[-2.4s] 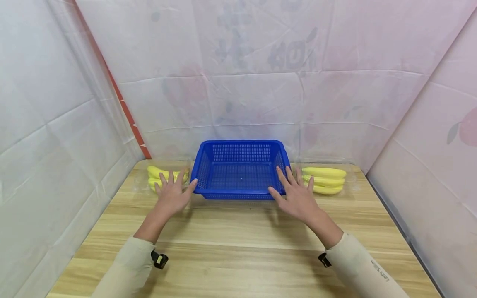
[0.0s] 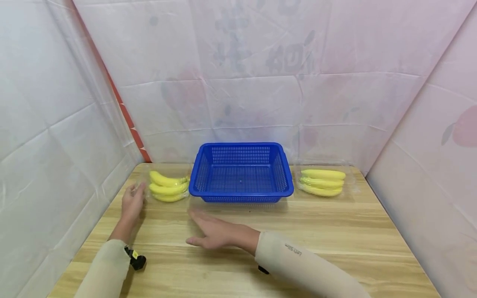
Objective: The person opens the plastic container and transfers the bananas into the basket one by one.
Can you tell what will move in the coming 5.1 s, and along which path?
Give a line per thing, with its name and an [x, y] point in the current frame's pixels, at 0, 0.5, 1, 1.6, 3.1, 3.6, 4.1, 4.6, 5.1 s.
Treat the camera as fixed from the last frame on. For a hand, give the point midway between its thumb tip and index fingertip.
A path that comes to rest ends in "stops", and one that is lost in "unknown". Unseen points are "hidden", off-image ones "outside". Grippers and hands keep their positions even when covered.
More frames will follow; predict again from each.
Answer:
left hand: [138, 183] [141, 187] [142, 189] [142, 189] [144, 192] stops
right hand: [191, 225] [191, 206] [185, 205] stops

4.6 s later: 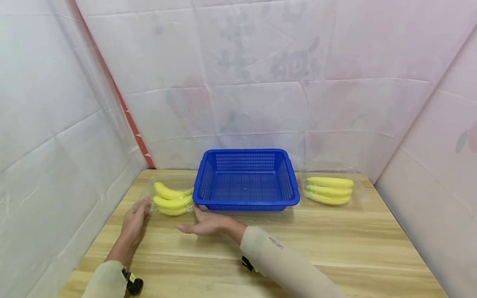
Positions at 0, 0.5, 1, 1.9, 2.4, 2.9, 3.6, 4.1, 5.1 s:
clear plastic clamshell container: [169, 197] [168, 198] [168, 200] [168, 203] [168, 207] [169, 212] [166, 220] [164, 226] [197, 234]
bunch of yellow bananas: [173, 199] [173, 202] [172, 203] [172, 205] [172, 209] [174, 215] [171, 223] [169, 230] [201, 239]
left hand: [146, 199] [146, 201] [145, 203] [146, 205] [145, 210] [148, 215] [142, 223] [139, 228] [173, 242]
right hand: [188, 214] [189, 215] [190, 217] [190, 215] [192, 218] [192, 217] [192, 218] [192, 228] [229, 236]

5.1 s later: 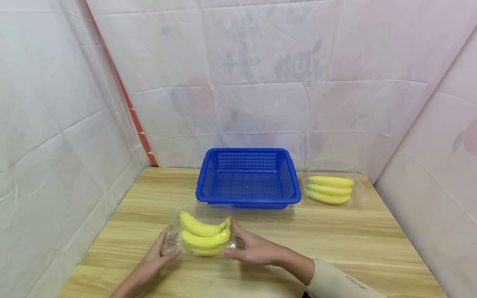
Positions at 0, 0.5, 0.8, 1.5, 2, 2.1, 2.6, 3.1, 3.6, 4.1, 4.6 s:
right hand: [232, 233] [240, 237] [224, 237] [200, 240] [200, 236] stops

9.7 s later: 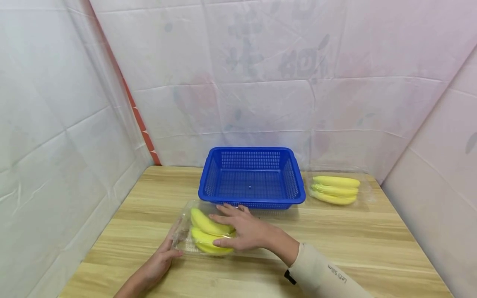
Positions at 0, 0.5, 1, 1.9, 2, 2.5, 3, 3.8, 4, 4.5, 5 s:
bunch of yellow bananas: [214, 233] [214, 234] [214, 235] [215, 243] [215, 244] [213, 249] stops
left hand: [186, 236] [186, 237] [186, 238] [183, 241] [184, 242] [186, 248] [186, 251] [187, 243] stops
right hand: [214, 231] [219, 236] [223, 255] [225, 216] [225, 208] [226, 185] [229, 184] [235, 203] [220, 237] [213, 245] [211, 252]

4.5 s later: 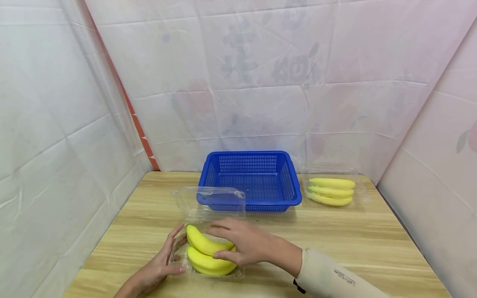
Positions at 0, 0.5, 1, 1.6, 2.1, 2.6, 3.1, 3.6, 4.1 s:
bunch of yellow bananas: [212, 252] [212, 251] [211, 251] [211, 251] [211, 251] [210, 246] [213, 239] [221, 223] [225, 221]
right hand: [212, 247] [209, 254] [208, 255] [210, 257] [211, 256] [211, 249] [217, 242] [229, 228] [236, 222]

